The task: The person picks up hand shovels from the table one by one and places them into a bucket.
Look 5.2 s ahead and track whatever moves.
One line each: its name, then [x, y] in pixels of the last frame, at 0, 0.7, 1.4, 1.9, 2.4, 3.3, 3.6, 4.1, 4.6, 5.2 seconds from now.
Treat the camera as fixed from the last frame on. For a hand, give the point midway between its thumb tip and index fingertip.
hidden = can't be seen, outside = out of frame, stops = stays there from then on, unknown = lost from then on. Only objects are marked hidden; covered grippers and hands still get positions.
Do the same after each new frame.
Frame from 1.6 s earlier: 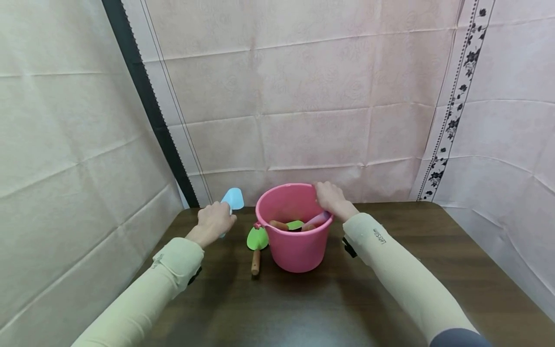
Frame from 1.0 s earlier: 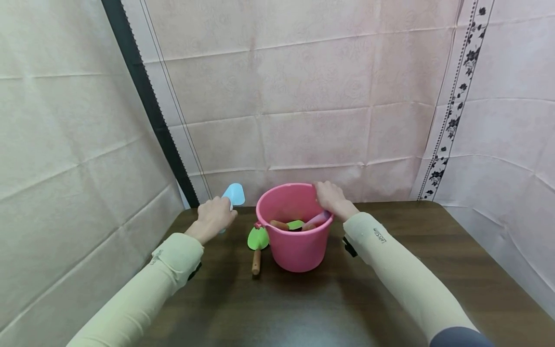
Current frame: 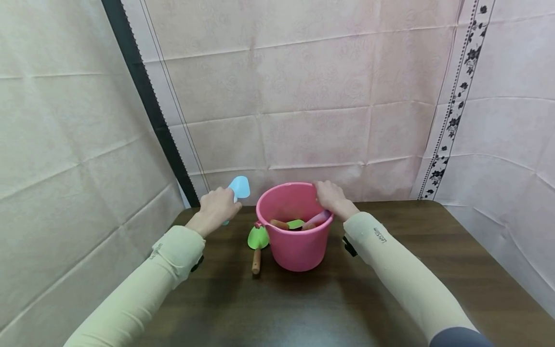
light blue hand shovel: [238, 193] [244, 187] [270, 194] [286, 205] [290, 213] stops
left hand: [231, 206] [236, 202] [256, 205] [273, 209] [280, 213] [280, 207] [279, 205] [278, 203] [269, 188] [238, 191]

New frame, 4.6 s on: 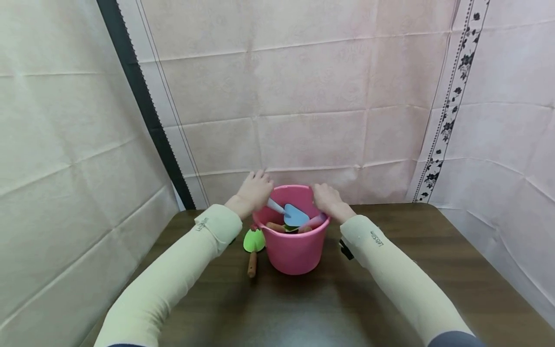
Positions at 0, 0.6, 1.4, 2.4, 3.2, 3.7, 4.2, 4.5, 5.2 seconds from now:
green hand shovel with wooden handle: [254, 248] [254, 248] [254, 248] [253, 243] [244, 234] [241, 223] [239, 216] [238, 213] [234, 203]
left hand: [266, 190] [234, 193] [252, 244] [254, 255] [246, 246] [242, 235] [240, 227] [239, 224] [234, 214]

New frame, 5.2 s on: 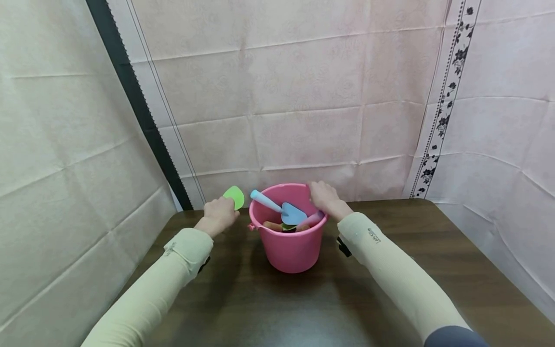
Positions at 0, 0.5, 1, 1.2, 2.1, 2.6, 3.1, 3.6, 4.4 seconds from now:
green hand shovel with wooden handle: [231, 203] [230, 196] [233, 187] [235, 183] [253, 178] [270, 186] [284, 197] [290, 203] [297, 213]
left hand: [231, 215] [230, 207] [233, 198] [236, 195] [253, 191] [268, 199] [281, 211] [286, 216] [289, 223]

